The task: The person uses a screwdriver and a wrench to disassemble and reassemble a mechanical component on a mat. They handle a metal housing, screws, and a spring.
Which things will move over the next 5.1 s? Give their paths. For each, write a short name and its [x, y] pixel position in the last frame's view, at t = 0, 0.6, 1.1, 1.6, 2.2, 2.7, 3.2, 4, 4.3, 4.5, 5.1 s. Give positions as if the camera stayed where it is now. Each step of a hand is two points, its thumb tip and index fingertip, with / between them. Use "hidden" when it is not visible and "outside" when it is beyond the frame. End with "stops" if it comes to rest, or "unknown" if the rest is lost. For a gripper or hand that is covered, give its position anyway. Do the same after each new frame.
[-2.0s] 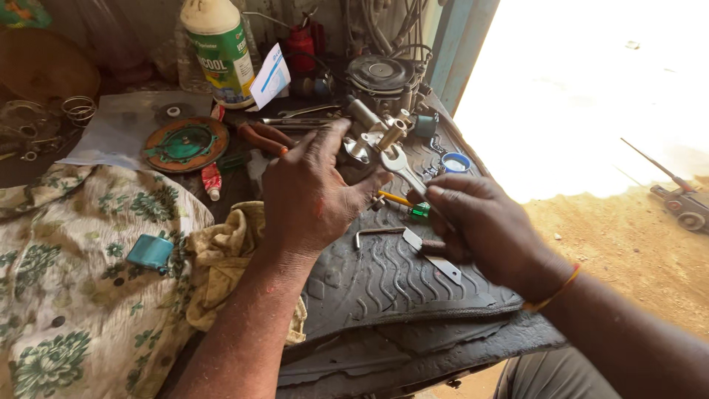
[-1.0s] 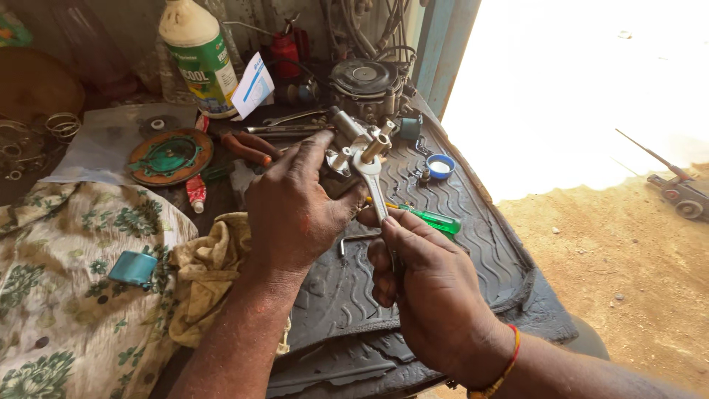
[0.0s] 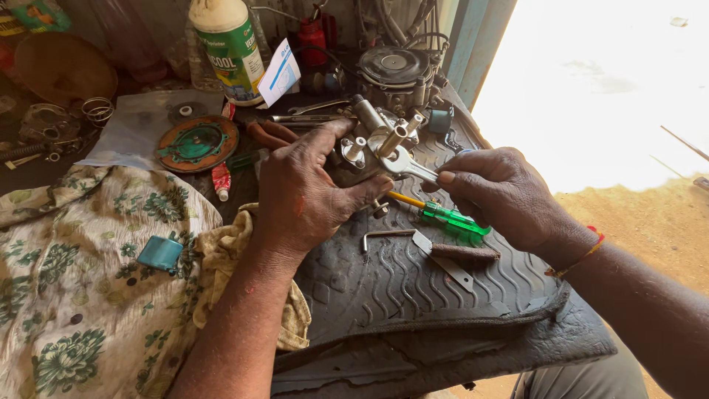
round metal housing with pipe fittings: [368, 146] [372, 154] [381, 159] [372, 157] [367, 151] [356, 149] [367, 154] [379, 166] [379, 164] [383, 163] [352, 150]
silver open-ended wrench: [436, 178] [434, 189] [432, 200] [419, 205] [433, 217] [432, 172] [433, 178] [429, 205] [429, 207] [430, 209] [446, 206]
left hand: [394, 182]/[353, 123] [399, 190]/[354, 134] [402, 186]/[367, 133] [398, 175]/[356, 135] [392, 171]/[337, 138] [389, 176]/[331, 137] [390, 184]/[350, 144] [412, 189]/[360, 143] [412, 187]/[357, 139] [402, 187]/[358, 143] [395, 172]/[336, 128]
right hand: [446, 178]/[438, 193] [433, 190]/[436, 213] [439, 197]/[441, 234] [423, 203]/[438, 235] [442, 217]/[447, 264] [437, 172]/[433, 183] [425, 183]/[441, 204] [429, 194]/[453, 232] [430, 195]/[453, 241] [432, 194]/[444, 235] [436, 196]/[424, 220]

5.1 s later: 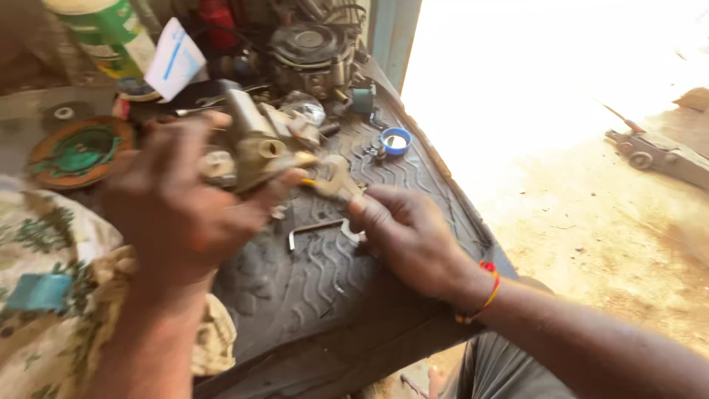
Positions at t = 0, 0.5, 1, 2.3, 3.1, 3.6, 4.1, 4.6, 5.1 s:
round metal housing with pipe fittings: [244, 150] [276, 171] hidden [347, 26] [216, 126] [316, 139] [181, 111] [208, 137] [235, 154]
silver open-ended wrench: [357, 199] [317, 221] [279, 243] stops
left hand: [299, 169]/[220, 125] [296, 229]/[303, 208] [269, 141]/[137, 52] [272, 220]/[153, 79] [235, 153]/[151, 101] [315, 190]/[313, 183] [122, 129]/[121, 124] [183, 131]/[168, 127] [231, 148]/[219, 157]
right hand: [342, 191]/[338, 217] [358, 108]/[290, 148] [302, 113]/[252, 139] [440, 10]/[371, 0] [324, 102]/[285, 144] [453, 103]/[355, 67] [298, 129]/[289, 157] [262, 168]/[252, 202] [270, 205]/[285, 203]

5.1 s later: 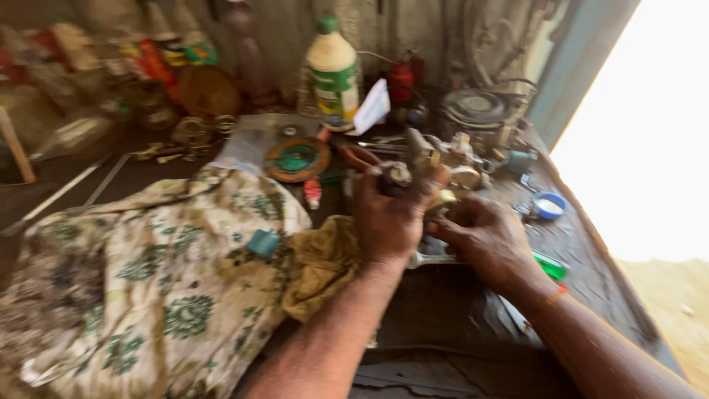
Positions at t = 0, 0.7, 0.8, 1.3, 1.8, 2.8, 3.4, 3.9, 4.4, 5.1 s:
round metal housing with pipe fittings: [434, 180] [436, 170] [435, 170] [430, 169] [434, 170] [497, 154] [467, 170] [437, 130] [453, 168] [512, 166]
left hand: [438, 174]/[418, 179] [442, 167]/[410, 172] [440, 167]/[407, 169] [438, 165]/[403, 174] [443, 171]/[409, 174] [496, 199]/[513, 169] [472, 225]/[419, 118] [402, 158]/[389, 139] [424, 161]/[414, 145] [482, 190]/[479, 154]
right hand: [437, 226]/[446, 227] [448, 203]/[441, 209] [450, 205]/[450, 210] [447, 203]/[449, 207] [444, 208]/[453, 205] [547, 175]/[515, 142] [535, 142]/[493, 149] [550, 144]/[489, 156] [501, 156]/[481, 154] [624, 124]/[522, 123]

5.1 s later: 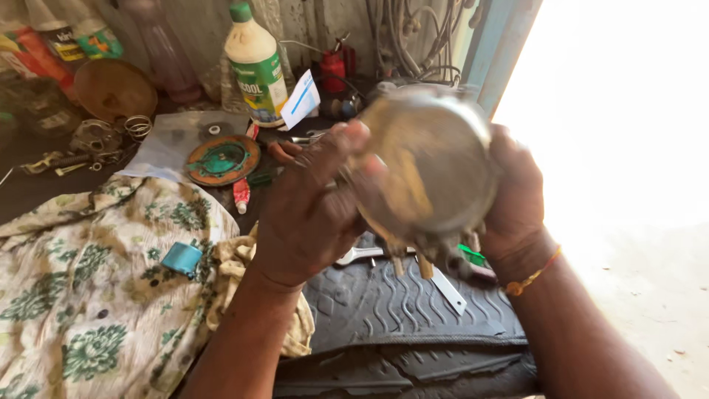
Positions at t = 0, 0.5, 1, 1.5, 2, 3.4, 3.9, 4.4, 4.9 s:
round metal housing with pipe fittings: [421, 168] [405, 153] [399, 171] [403, 152] [402, 167] [327, 158] [380, 188] [383, 192] [366, 185]
flat metal washer: hidden hidden hidden hidden hidden hidden [490, 138] [425, 172] [433, 154]
left hand: [394, 195]/[377, 161] [389, 192]/[348, 135] [388, 198]/[358, 157] [386, 185]/[337, 134] [387, 189]/[333, 139] [290, 144]/[288, 136] [403, 215]/[367, 161] [382, 237]/[372, 149] [346, 169]/[338, 165]
right hand: [517, 122]/[435, 124] [487, 129]/[425, 143] [455, 131]/[401, 161] [485, 171]/[432, 143] [492, 162]/[443, 136] [422, 183]/[413, 177] [502, 137]/[498, 119] [436, 170]/[428, 157] [442, 158]/[439, 143]

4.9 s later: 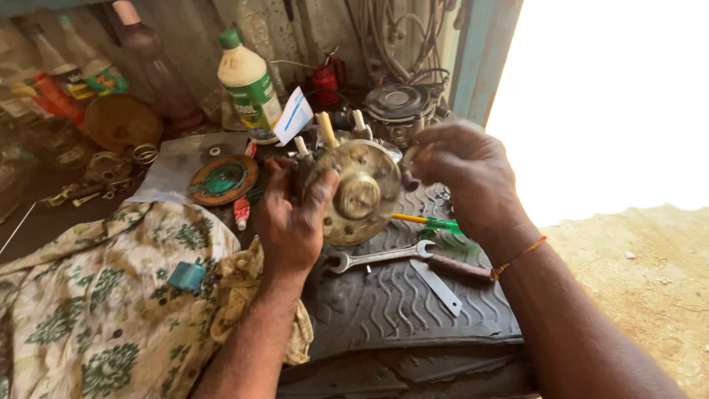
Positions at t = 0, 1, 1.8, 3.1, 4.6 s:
flat metal washer: [410, 156] [357, 194] [349, 188] hidden hidden
small metal nut: hidden hidden [453, 203] [348, 189] hidden
left hand: [326, 177]/[321, 173] [323, 175]/[325, 190] [317, 176]/[316, 181] [319, 173]/[324, 180] [318, 173]/[327, 179]
right hand: [419, 159]/[415, 144] [363, 186]/[358, 177] [454, 202]/[474, 205] [350, 191]/[349, 171] [345, 187]/[352, 184]

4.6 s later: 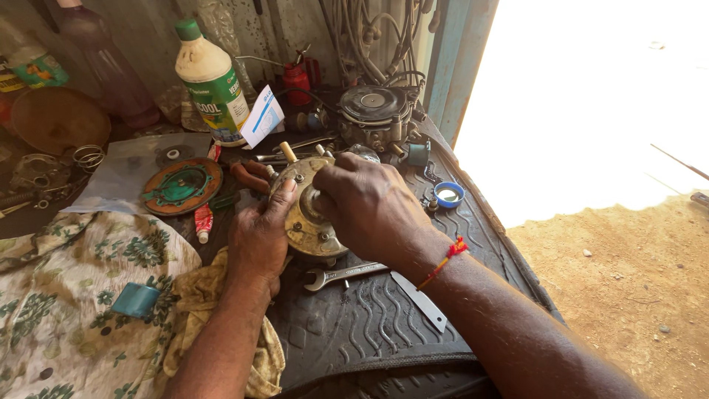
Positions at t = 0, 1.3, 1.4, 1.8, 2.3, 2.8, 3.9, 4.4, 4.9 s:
small metal nut: hidden [326, 200] [325, 200] [325, 200] [327, 203] [326, 206] [326, 211] stops
left hand: [288, 184]/[299, 188] [293, 182]/[300, 194] [292, 182]/[300, 192] [293, 182]/[302, 194] [294, 184]/[303, 195] [289, 174]/[261, 178] [293, 178]/[268, 180] stops
right hand: [319, 201]/[327, 197] [333, 203]/[323, 182] [331, 201]/[323, 185] [338, 203]/[323, 191] [336, 207]/[333, 196] [329, 215]/[335, 192] [326, 221]/[341, 197] [328, 222]/[340, 213] [326, 225]/[338, 212]

